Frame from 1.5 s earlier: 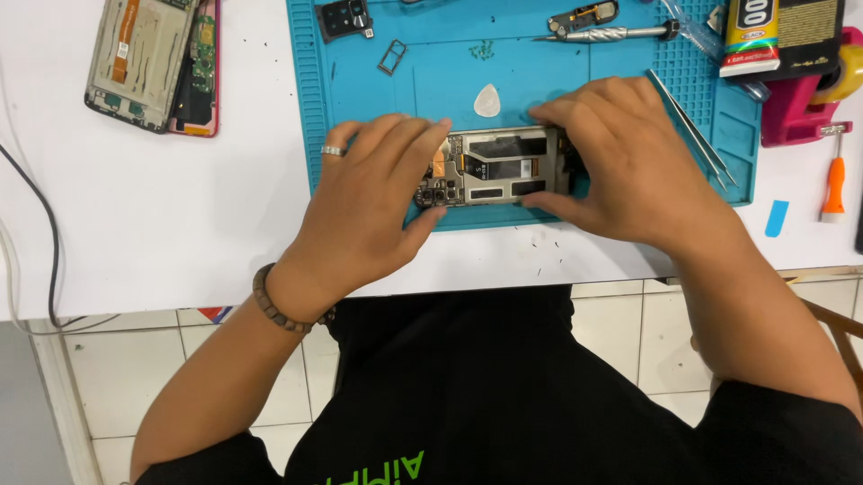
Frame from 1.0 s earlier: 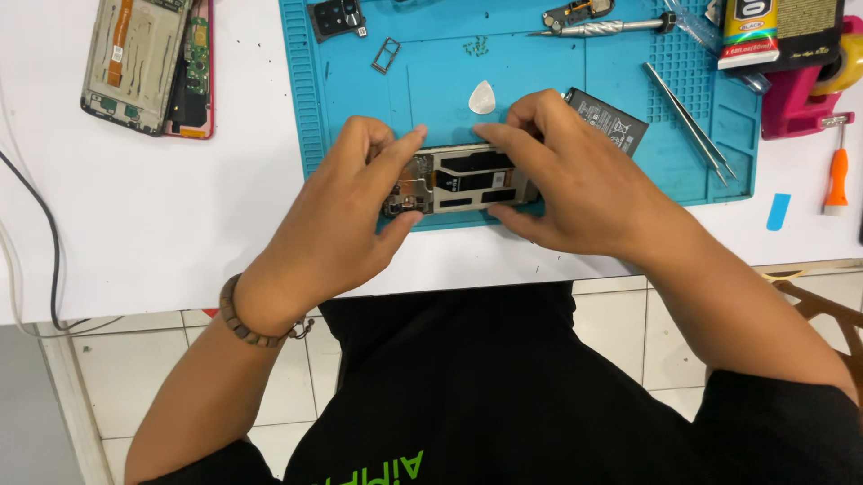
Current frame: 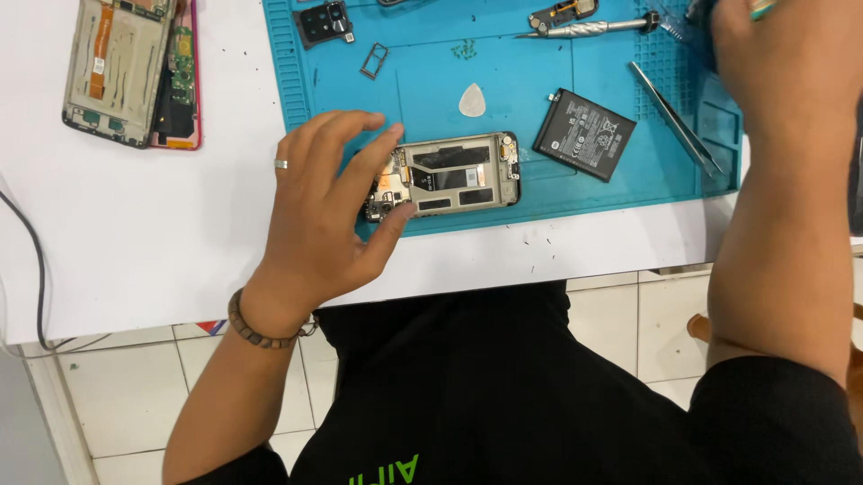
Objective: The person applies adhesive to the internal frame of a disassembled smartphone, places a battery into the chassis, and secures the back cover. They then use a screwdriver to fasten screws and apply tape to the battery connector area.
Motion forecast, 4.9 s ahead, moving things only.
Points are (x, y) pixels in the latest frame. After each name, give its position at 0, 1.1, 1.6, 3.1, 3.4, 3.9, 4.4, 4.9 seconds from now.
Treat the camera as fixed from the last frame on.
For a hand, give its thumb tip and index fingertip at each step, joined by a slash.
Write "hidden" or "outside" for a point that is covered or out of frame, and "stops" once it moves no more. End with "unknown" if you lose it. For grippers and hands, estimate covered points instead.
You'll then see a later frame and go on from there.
open smartphone chassis: (442, 176) (419, 177) (419, 177) (427, 179) (429, 178) stops
yellow T-7000 glue tube: (762, 8) (509, 206) (545, 198) (479, 149) (486, 146) (514, 141) (541, 138) (572, 148)
white glue cap: hidden (408, 201) (435, 197) (414, 234) stops
left hand: (412, 197)/(399, 136) (417, 212)/(420, 189) (420, 235)/(439, 164) (421, 231)/(405, 237) stops
right hand: outside (508, 205)/(504, 166) (545, 202)/(532, 162) (484, 145)/(475, 129) (491, 141)/(479, 128) (513, 134)/(501, 124) (534, 131)/(525, 125) (563, 137)/(554, 131)

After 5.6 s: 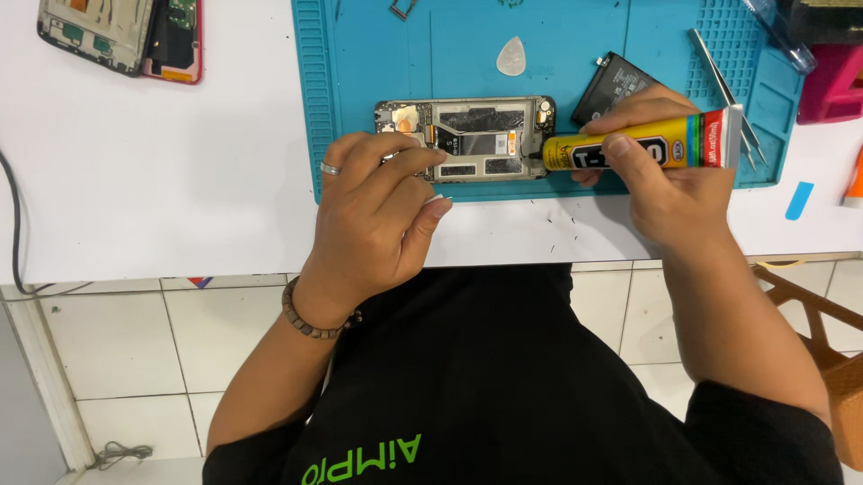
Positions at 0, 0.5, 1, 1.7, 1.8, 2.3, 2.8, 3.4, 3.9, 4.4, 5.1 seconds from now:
yellow T-7000 glue tube: (638, 145) (584, 148) (590, 143) (542, 138) (564, 125) (600, 133) (595, 139) (615, 149) (603, 141) stops
white glue cap: (434, 199) (431, 199) (428, 198) (398, 192) (393, 187) (453, 183) stops
left hand: (445, 194)/(423, 206) (437, 196)/(419, 206) (437, 198)/(417, 206) (405, 195)/(405, 188) (405, 188)/(399, 177) (451, 187)/(463, 182) stops
right hand: (609, 132)/(599, 125) (553, 141)/(541, 125) (558, 140)/(545, 121) (502, 138)/(490, 122) (532, 132)/(516, 112) (591, 154)/(562, 119) (581, 161)/(552, 124) (581, 174)/(580, 126) (581, 170)/(560, 123) (575, 168)/(557, 122) (573, 171)/(563, 125)

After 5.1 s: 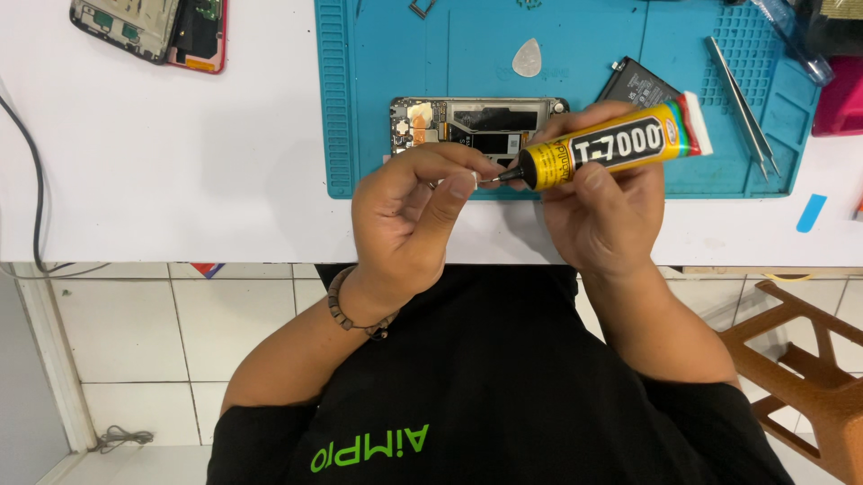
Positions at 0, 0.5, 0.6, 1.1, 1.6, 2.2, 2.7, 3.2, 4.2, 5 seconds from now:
yellow T-7000 glue tube: (614, 144) (572, 175) (565, 177) (309, 70) (265, 91) stops
white glue cap: (467, 179) (453, 196) (448, 197) (238, 169) (225, 175) stops
black phone battery: (639, 89) (639, 89) (639, 89) (643, 111) (715, 113) (489, 142) (477, 142) (478, 143) (484, 140) (498, 138)
left hand: (464, 181)/(474, 181) (454, 207)/(464, 208) (460, 197)/(456, 198) (288, 132)/(252, 100) (253, 144)/(228, 125) (439, 186)/(419, 127) (430, 180)/(413, 120) (428, 176)/(409, 120) (435, 170)/(433, 138) (468, 188)/(462, 147)
right hand: (586, 169)/(577, 124) (533, 207)/(536, 154) (524, 210)/(531, 161) (599, 147)/(662, 58) (738, 140)/(707, 67) (482, 177)/(466, 108) (469, 174)/(447, 111) (475, 172)/(442, 116) (474, 187)/(465, 117) (533, 203)/(541, 153)

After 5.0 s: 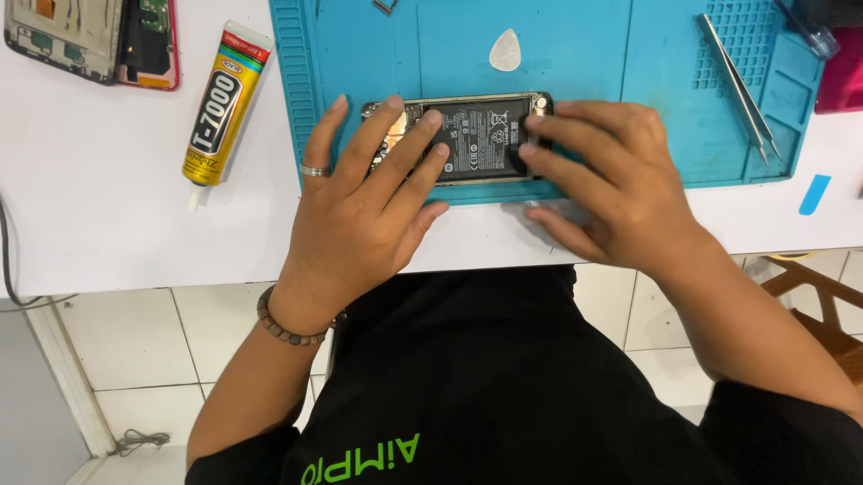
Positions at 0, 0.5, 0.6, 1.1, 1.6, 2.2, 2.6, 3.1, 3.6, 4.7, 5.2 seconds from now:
left hand: (452, 194)/(442, 151) (450, 192)/(434, 142) (450, 192)/(434, 142) (449, 191)/(433, 140) (448, 192)/(432, 140) (448, 192)/(433, 142) (447, 191)/(432, 140) (427, 178)/(401, 135) (461, 194)/(413, 125) (438, 179)/(412, 119) (524, 214)/(519, 173)
right hand: (521, 206)/(527, 154) (536, 177)/(549, 109) (534, 175)/(547, 110) (533, 174)/(548, 111) (534, 178)/(543, 116) (534, 171)/(543, 115) (532, 172)/(543, 114) (537, 183)/(552, 109) (538, 180)/(549, 109) outside (545, 200)/(574, 186)

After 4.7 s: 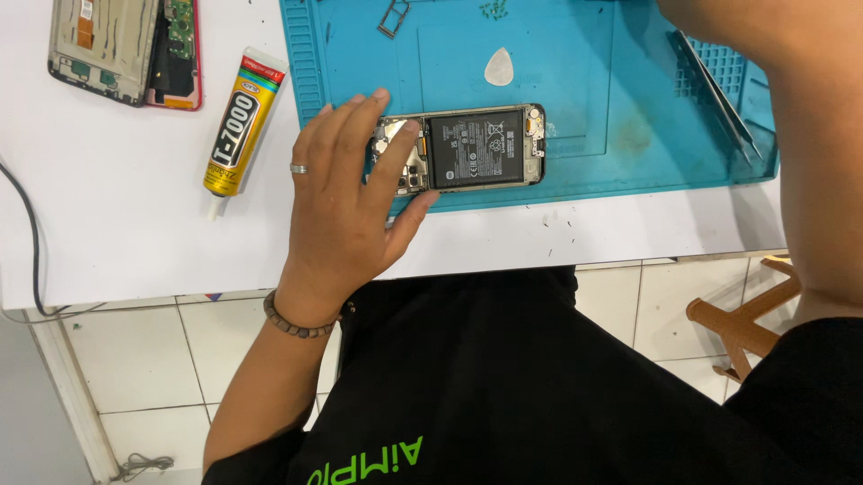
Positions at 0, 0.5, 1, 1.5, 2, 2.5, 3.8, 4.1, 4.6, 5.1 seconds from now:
open smartphone chassis: (456, 150) (463, 146) (477, 154) (465, 150) (463, 150) (463, 151) (465, 146) stops
small black speaker module: hidden (535, 171) (563, 147) (545, 145) (544, 145) (542, 145) (541, 142) (540, 141) (539, 140) (545, 136)
left hand: (439, 185)/(414, 129) (519, 210)/(513, 173) (543, 177)/(524, 113) (499, 163)/(517, 173) (500, 164)/(518, 177) (511, 166)/(531, 176) (520, 166)/(531, 175) (529, 167)/(539, 169) stops
right hand: outside/(687, 7) (539, 200)/(565, 186) (560, 167)/(555, 107) (545, 149)/(541, 117) (544, 151)/(536, 114) (539, 148)/(534, 110) (548, 140)/(540, 114) (546, 146)/(540, 111) (546, 145)/(538, 112) (543, 154)/(538, 108)

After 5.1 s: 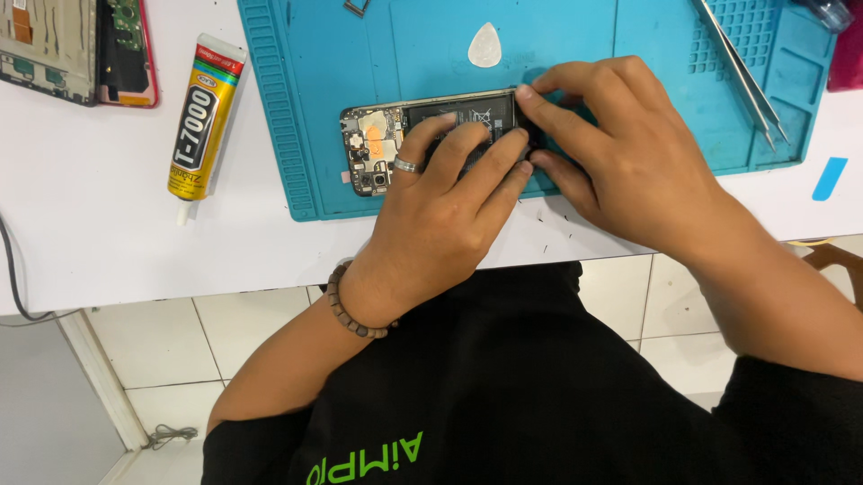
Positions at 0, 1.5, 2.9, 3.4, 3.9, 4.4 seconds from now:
black phone battery: (462, 127) (454, 146) stops
small black speaker module: (527, 129) (520, 138) (516, 143) (516, 143) (516, 143) hidden
left hand: (513, 168)/(521, 161) (462, 180)/(475, 168) (337, 176)/(323, 137) (327, 175)/(317, 138) (329, 201)/(278, 154) (424, 214)/(376, 136)
right hand: (531, 144)/(523, 94) (520, 165)/(526, 95) unknown

